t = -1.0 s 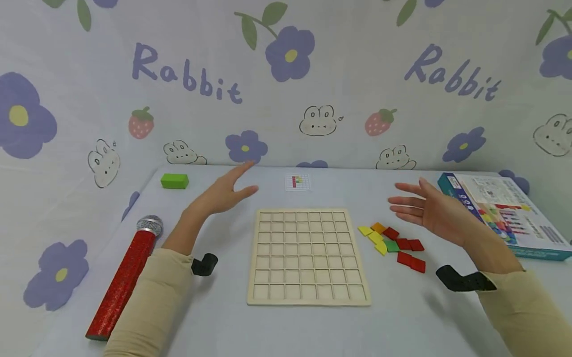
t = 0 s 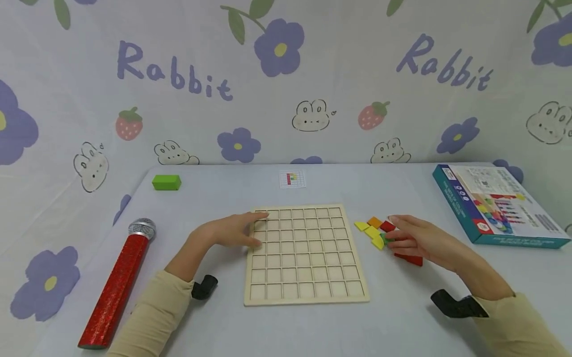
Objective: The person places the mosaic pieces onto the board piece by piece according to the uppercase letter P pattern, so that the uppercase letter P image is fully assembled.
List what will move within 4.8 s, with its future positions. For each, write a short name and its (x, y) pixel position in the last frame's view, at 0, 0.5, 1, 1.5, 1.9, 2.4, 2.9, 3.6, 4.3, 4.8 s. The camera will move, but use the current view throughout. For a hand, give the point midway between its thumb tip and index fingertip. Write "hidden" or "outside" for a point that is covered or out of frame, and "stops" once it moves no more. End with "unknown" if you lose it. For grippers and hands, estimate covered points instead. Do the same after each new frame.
yellow square tile: (378, 243) (378, 243) (378, 243) (375, 244) (374, 244) (366, 248) (366, 246) (372, 226) (346, 216) (325, 217)
right hand: (386, 214) (375, 222) (372, 230) (367, 233) (368, 233) (362, 236) (358, 237) (365, 221) (345, 211) (327, 212)

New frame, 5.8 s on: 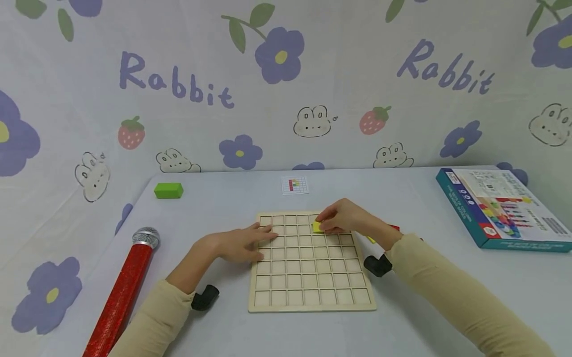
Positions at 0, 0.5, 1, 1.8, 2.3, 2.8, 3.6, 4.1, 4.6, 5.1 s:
orange square tile: (378, 226) (378, 226) (378, 226) (378, 226) (378, 226) (378, 226) (378, 226) (378, 226) (380, 226) (369, 213)
right hand: (320, 220) (321, 219) (339, 211) (378, 210) (394, 214) (400, 221) (393, 221) (373, 221) (371, 220) (366, 208)

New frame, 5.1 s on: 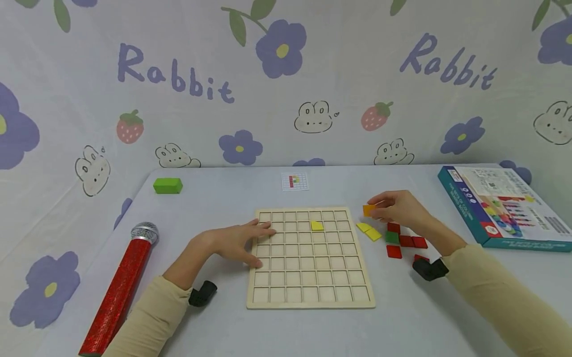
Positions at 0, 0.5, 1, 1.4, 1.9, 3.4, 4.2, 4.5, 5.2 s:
orange square tile: (369, 210) (336, 215) (311, 222) (304, 225) stops
right hand: (366, 206) (337, 210) (315, 215) (308, 217) (309, 214) (364, 200) (386, 218) stops

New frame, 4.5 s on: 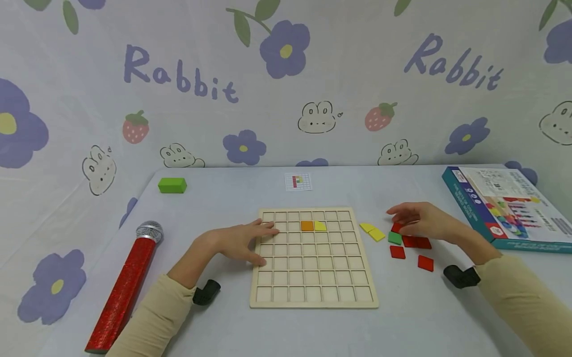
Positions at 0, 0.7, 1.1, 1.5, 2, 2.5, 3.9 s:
red square tile: (397, 227) (398, 225) (402, 219) (380, 213) (341, 215) (310, 222) (294, 226)
right hand: (388, 219) (386, 219) (390, 216) (375, 208) (341, 210) (313, 214) (314, 210)

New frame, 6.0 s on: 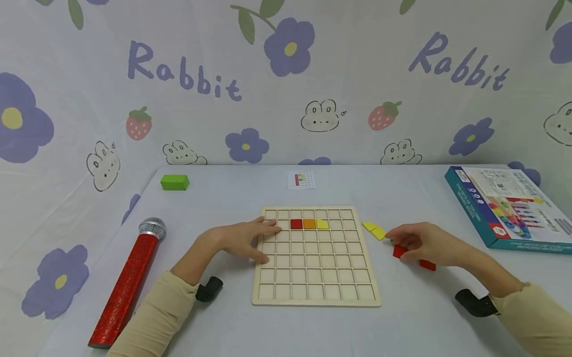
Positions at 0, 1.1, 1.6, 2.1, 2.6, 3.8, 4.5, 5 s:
red square tile: (399, 252) (387, 233) (354, 230) (324, 228) (307, 233) (296, 235) stops
right hand: (387, 241) (379, 225) (352, 222) (326, 220) (309, 224) (309, 219) (357, 216) (386, 220)

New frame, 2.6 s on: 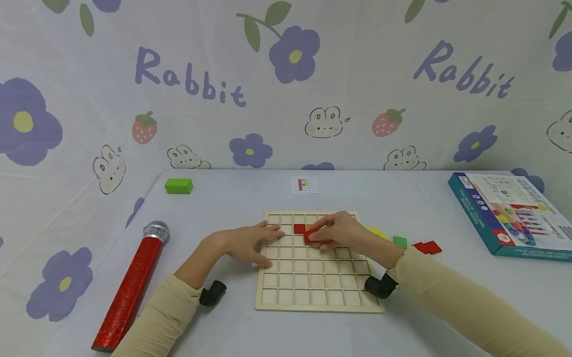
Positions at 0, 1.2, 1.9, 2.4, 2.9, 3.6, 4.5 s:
red square tile: (432, 269) (432, 269) (432, 269) (432, 269) (432, 269) (431, 265) (426, 248)
right hand: (312, 229) (312, 224) (360, 220) (390, 225) (415, 236) (415, 252) (416, 240)

